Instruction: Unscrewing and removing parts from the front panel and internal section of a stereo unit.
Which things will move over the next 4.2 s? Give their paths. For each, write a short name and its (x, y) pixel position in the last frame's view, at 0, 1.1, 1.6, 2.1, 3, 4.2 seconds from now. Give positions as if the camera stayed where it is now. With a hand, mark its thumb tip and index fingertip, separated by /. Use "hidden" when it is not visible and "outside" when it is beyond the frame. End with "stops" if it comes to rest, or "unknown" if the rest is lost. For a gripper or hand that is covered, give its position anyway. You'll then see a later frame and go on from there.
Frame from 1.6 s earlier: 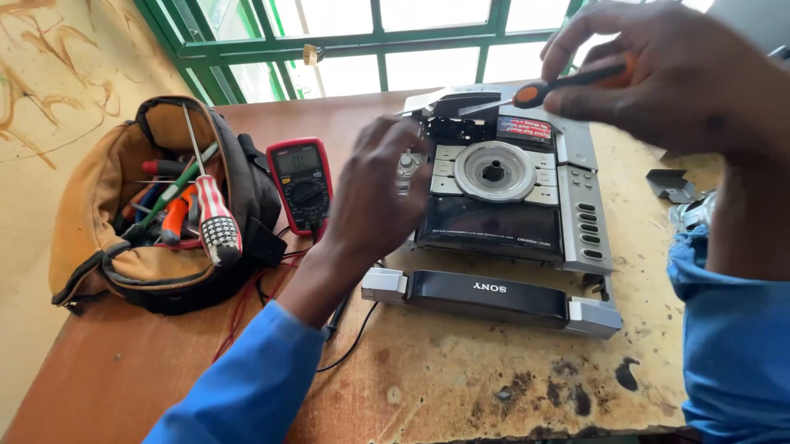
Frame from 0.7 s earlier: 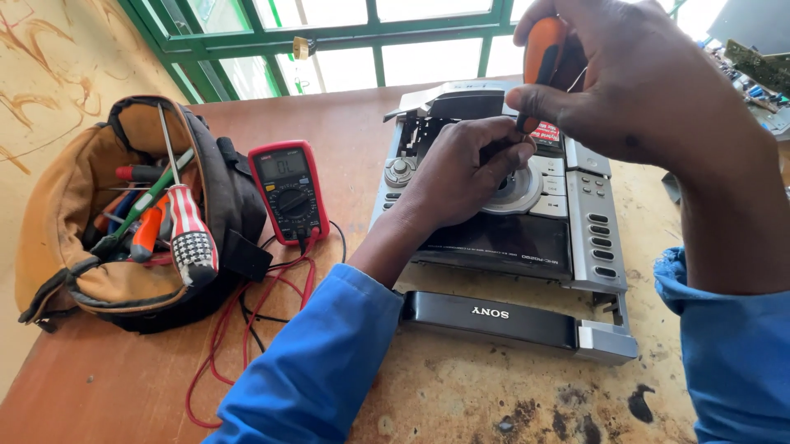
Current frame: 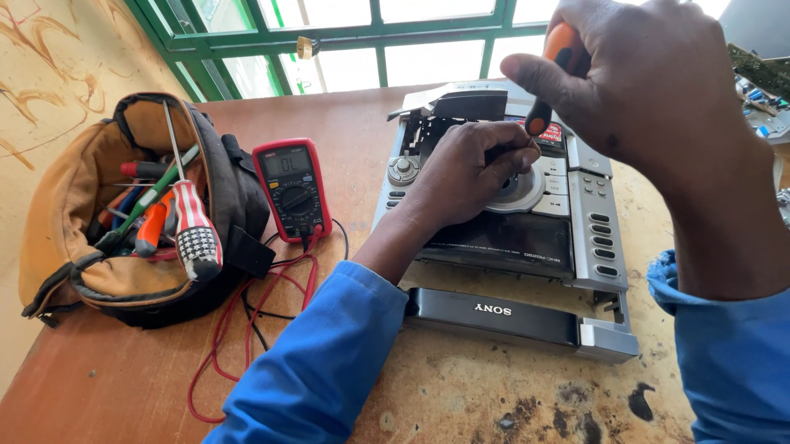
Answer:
left hand: (537, 153)/(522, 167) (542, 151)/(526, 164) (540, 158)/(530, 161) (529, 175)/(517, 164) (518, 176)/(521, 169) (511, 179)/(520, 168)
right hand: (506, 65)/(576, 66) (521, 89)/(549, 77) (517, 108)/(546, 97) (523, 92)/(565, 65) (524, 101)/(572, 90) (519, 102)/(576, 97)

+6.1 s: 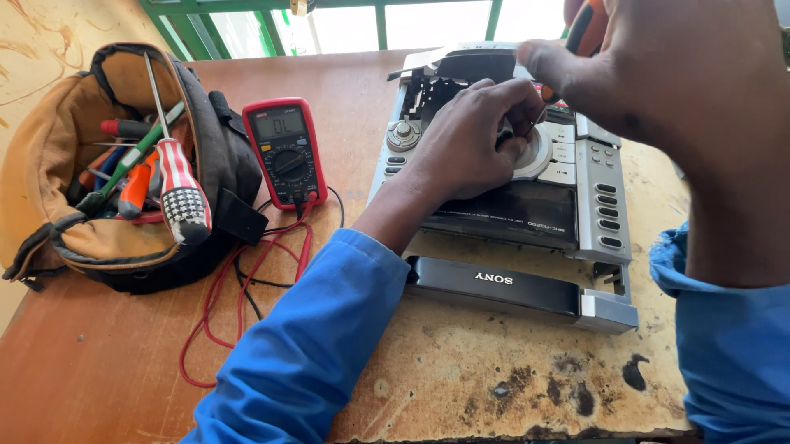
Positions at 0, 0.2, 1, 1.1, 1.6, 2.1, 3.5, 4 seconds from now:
orange and black screwdriver: (558, 80) (555, 83) (562, 72) (556, 81) (560, 80) (577, 76) (572, 75) (566, 78)
left hand: (514, 146)/(531, 124) (513, 148)/(533, 129) (520, 141)/(533, 134) (514, 147)/(540, 125) (518, 139)/(537, 112) (521, 130)/(553, 101) (505, 146)/(546, 99) (503, 146)/(536, 110)
right hand: (530, 52)/(606, 24) (538, 46)/(589, 29) (543, 77)/(595, 70) (545, 64)/(593, 57) (556, 49)/(595, 41) (563, 42)/(598, 41) (561, 54)/(586, 20) (557, 52)/(582, 19)

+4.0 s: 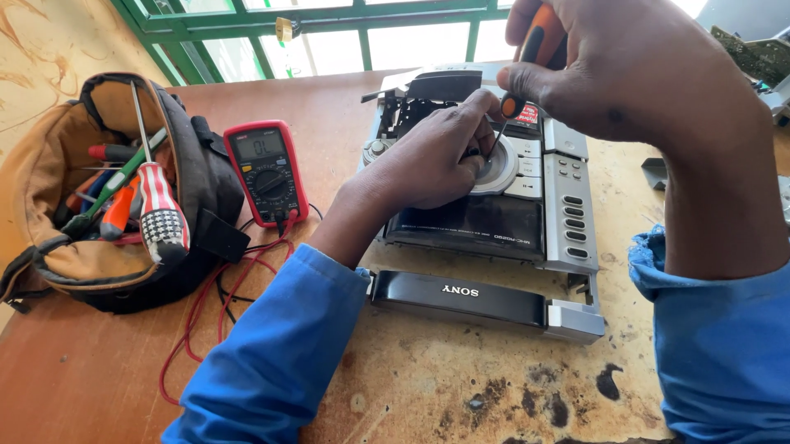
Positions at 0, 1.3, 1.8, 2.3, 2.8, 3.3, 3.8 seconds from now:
orange and black screwdriver: (515, 99) (506, 79) (502, 92) (514, 97) (520, 97) (481, 99) (477, 102)
left hand: (467, 162)/(496, 128) (519, 137)/(522, 125) (509, 134)/(507, 112) (526, 132)/(497, 116) (489, 151)/(505, 110) (482, 149)/(487, 106) (475, 147)/(474, 138)
right hand: (503, 75)/(524, 45) (488, 102)/(491, 59) (490, 73)/(497, 65) (498, 68)/(505, 52) (506, 65)/(524, 74) (459, 78)/(476, 53) (460, 86)/(467, 62)

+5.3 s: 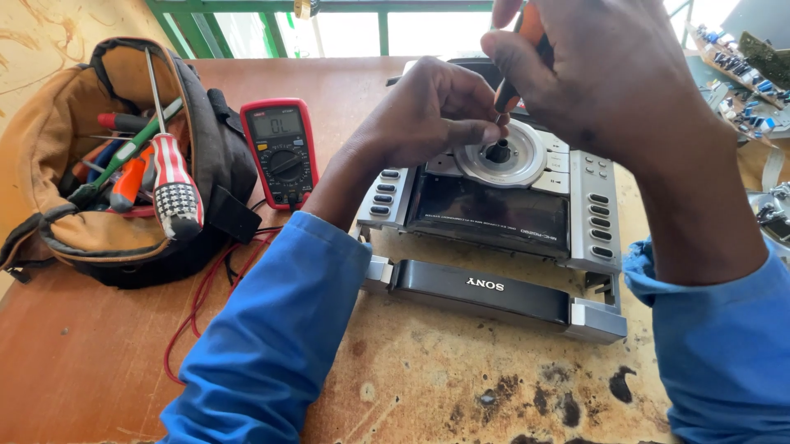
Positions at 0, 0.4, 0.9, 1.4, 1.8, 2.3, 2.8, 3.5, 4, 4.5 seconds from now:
orange and black screwdriver: (509, 89) (500, 85) (498, 81) (499, 81) (506, 84) (510, 87) (506, 85) (512, 88) (510, 87) (541, 71)
left hand: (504, 136)/(503, 127) (502, 136)/(487, 126) (505, 123)/(499, 127) (508, 122)/(501, 128) (518, 128)/(492, 127) (511, 127)/(506, 125) (509, 125)/(503, 124) (518, 134)/(504, 120) (473, 147)/(488, 129) (470, 146)/(480, 133)
right hand: (497, 34)/(520, 33) (477, 32)/(519, 43) (493, 41)/(501, 43) (494, 30)/(501, 33) (473, 49)/(506, 66) (477, 57)/(503, 42) (488, 62)/(504, 51) (484, 67)/(513, 49) (493, 71)/(519, 63) (529, 38)/(547, 37)

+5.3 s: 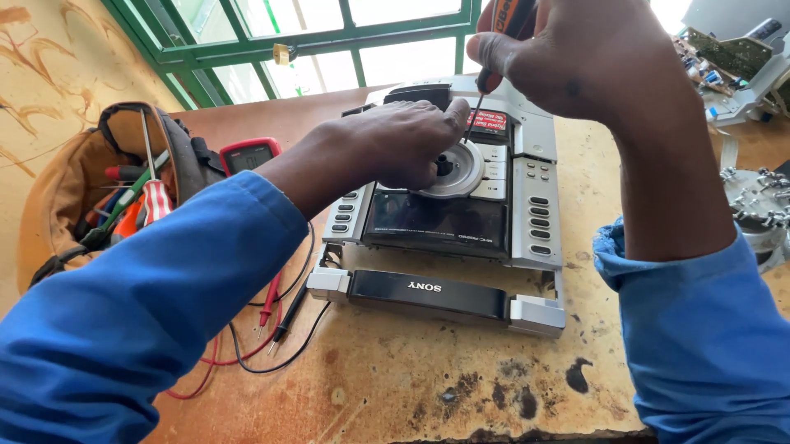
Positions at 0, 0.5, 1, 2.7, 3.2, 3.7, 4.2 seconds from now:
orange and black screwdriver: (490, 76) (485, 84) (476, 93) hidden hidden hidden (485, 65)
left hand: (429, 170)/(465, 104) (430, 163)/(465, 113) (422, 160)/(447, 127) (733, 169)/(748, 123) (732, 140)/(772, 114) (454, 156)/(456, 132) (437, 162)/(446, 157)
right hand: (471, 48)/(482, 66) (463, 60)/(495, 49) (457, 84)/(463, 31) unknown

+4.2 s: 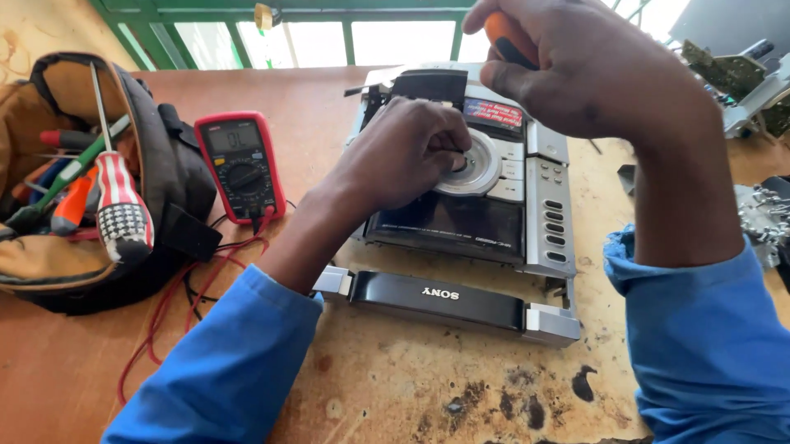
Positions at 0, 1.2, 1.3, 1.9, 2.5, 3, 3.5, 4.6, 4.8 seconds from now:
orange and black screwdriver: (525, 59) (487, 96) (488, 101) (493, 95) (520, 84) (507, 84) (509, 91) (499, 81) (503, 77)
translucent plastic ring: (467, 162) (458, 162) (459, 162) (458, 153) (454, 110) (450, 101) (444, 112) (450, 95) (456, 94)
left hand: (456, 161)/(466, 156) (463, 194)/(467, 146) (464, 193)/(466, 147) (445, 162)/(450, 156) (439, 112)/(442, 118) (456, 111)/(437, 103) (455, 98)/(447, 99) (440, 80)/(466, 76) (444, 81)/(473, 80)
right hand: (487, 74)/(480, 36) (466, 47)/(496, 86) (464, 56)/(493, 73) (477, 44)/(496, 66) (478, 139)/(470, 97) (464, 117)/(478, 110) (469, 114)/(468, 119) (483, 79)/(467, 84) (484, 78)/(477, 87)

